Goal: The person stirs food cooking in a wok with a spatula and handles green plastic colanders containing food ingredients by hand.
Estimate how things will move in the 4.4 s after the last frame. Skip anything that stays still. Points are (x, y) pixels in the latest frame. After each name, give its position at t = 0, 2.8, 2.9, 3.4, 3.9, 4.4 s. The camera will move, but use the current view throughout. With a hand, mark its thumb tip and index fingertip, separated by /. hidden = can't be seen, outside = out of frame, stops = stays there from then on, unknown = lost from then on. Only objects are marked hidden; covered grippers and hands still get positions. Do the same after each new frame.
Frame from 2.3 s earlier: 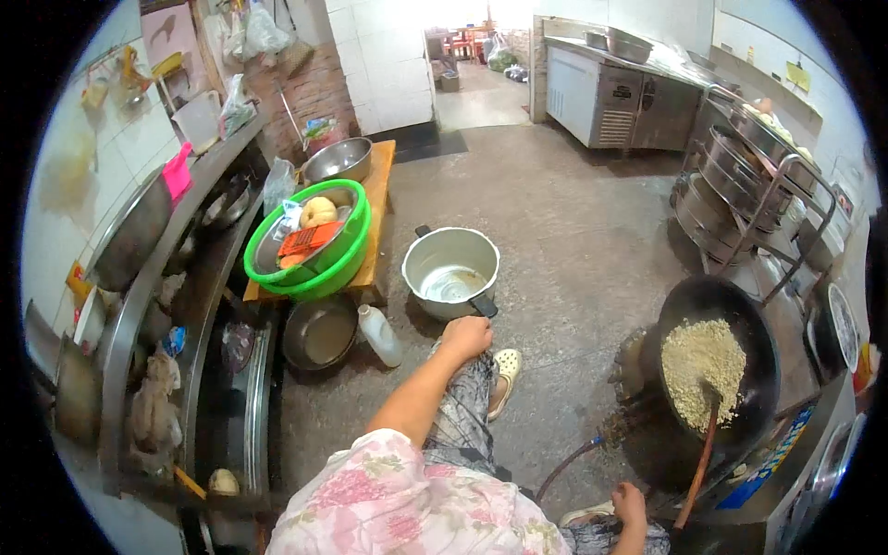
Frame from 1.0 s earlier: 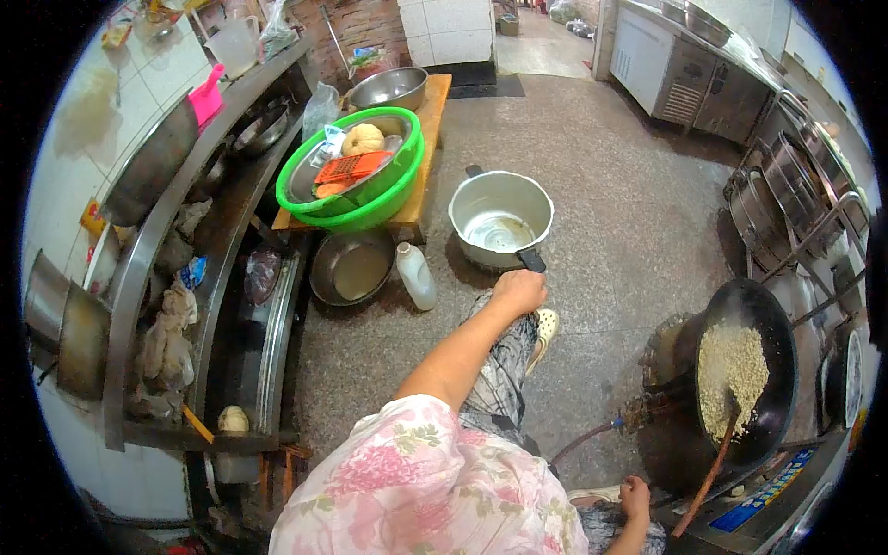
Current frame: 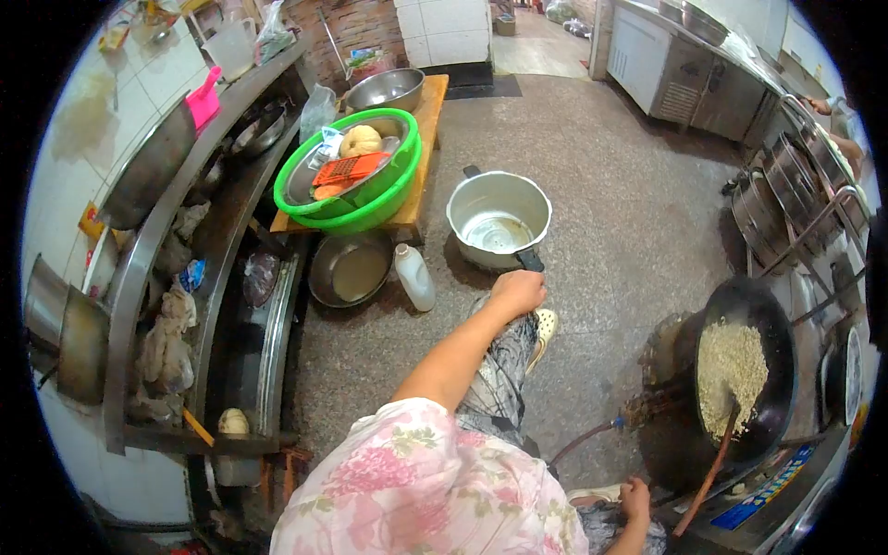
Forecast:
white plastic jug with green and yellow label: (413, 277) hidden (328, 151) (359, 155) stops

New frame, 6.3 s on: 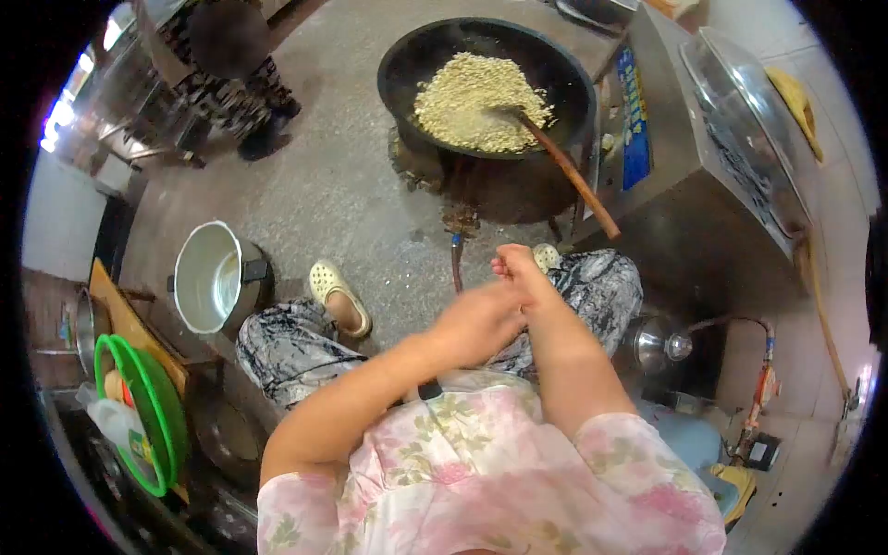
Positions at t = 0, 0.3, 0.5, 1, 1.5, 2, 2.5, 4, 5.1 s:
wooden-handled metal spatula: (556, 153) (556, 153) (556, 153) (556, 153) (556, 153) (556, 153) (556, 153) (489, 109) (516, 143)
left hand: (517, 318)/(527, 303) (582, 373)/(594, 362) (579, 379)/(590, 368) (587, 371)/(592, 357) (589, 371)/(594, 356) (492, 282)/(487, 272) (461, 337)/(478, 306) (243, 305)/(243, 302) (246, 300)/(246, 300)
right hand: (499, 251)/(497, 250) (506, 254)/(506, 255) (501, 254)/(501, 255) (495, 271)/(491, 272) (518, 247)/(517, 249) (472, 244)/(466, 248) (484, 217)/(481, 212) (523, 85)/(528, 82) (505, 247)/(516, 239)

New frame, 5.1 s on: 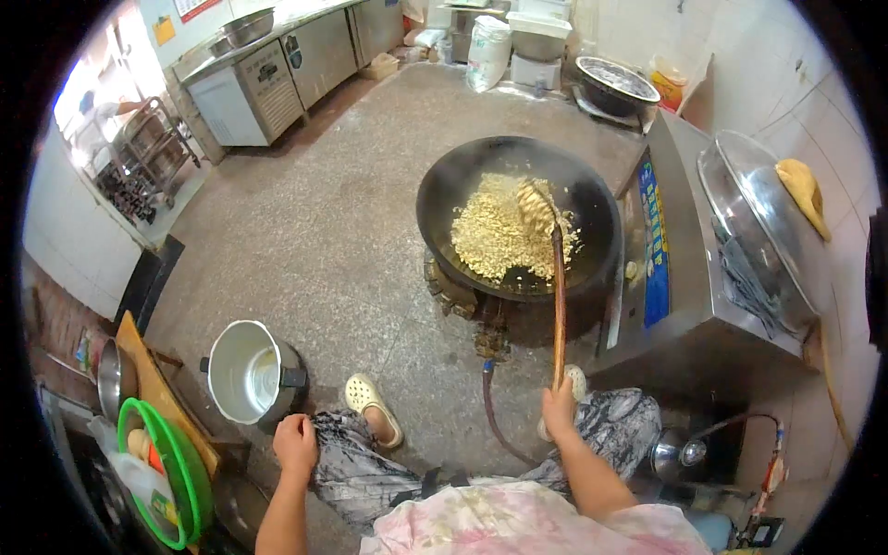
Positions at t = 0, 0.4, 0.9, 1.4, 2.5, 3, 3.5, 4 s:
wooden-handled metal spatula: (559, 280) (553, 279) (579, 277) (518, 250) (536, 289) (590, 274) (560, 229) (535, 256)
right hand: (547, 386)/(558, 377) (559, 357)/(559, 355) (642, 264)/(643, 264) (551, 260)/(559, 262) (551, 387)/(563, 358) (656, 266)/(655, 270) (582, 226)/(582, 226) (546, 318)/(549, 290)

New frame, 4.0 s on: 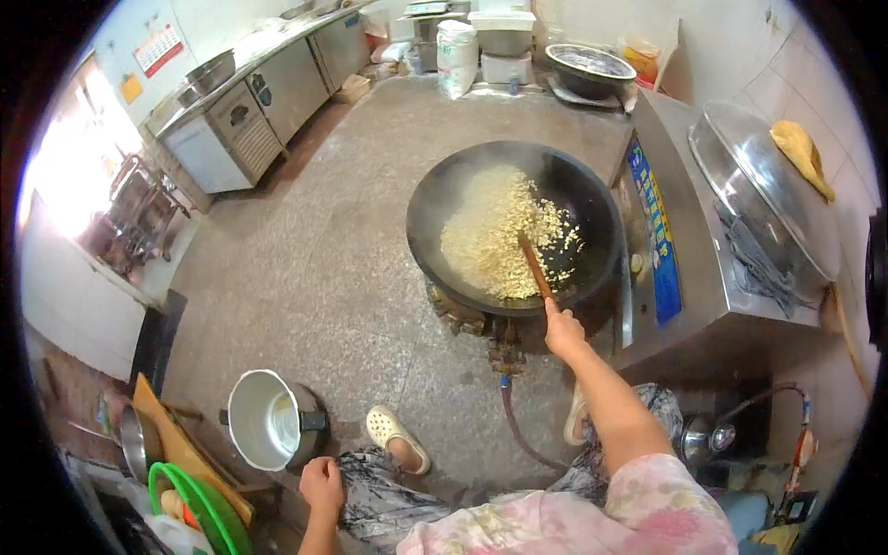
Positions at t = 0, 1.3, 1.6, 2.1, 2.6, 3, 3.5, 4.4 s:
wooden-handled metal spatula: (534, 266) (570, 276) (580, 239) (549, 249) (548, 307) (574, 259) (554, 296) (555, 292)
left hand: (332, 464)/(331, 464) (336, 466)/(333, 467) (334, 462)/(331, 462) (332, 464)/(329, 462) (427, 475)/(420, 468) (500, 507)/(497, 499) (504, 495)/(505, 490) (441, 499)/(443, 495)
right hand: (554, 330)/(553, 301) (571, 354)/(576, 341) (588, 285)/(589, 279) (601, 320)/(593, 289) (582, 417)/(590, 384) (600, 388)/(597, 365) (563, 376)/(555, 349) (440, 435)/(424, 412)

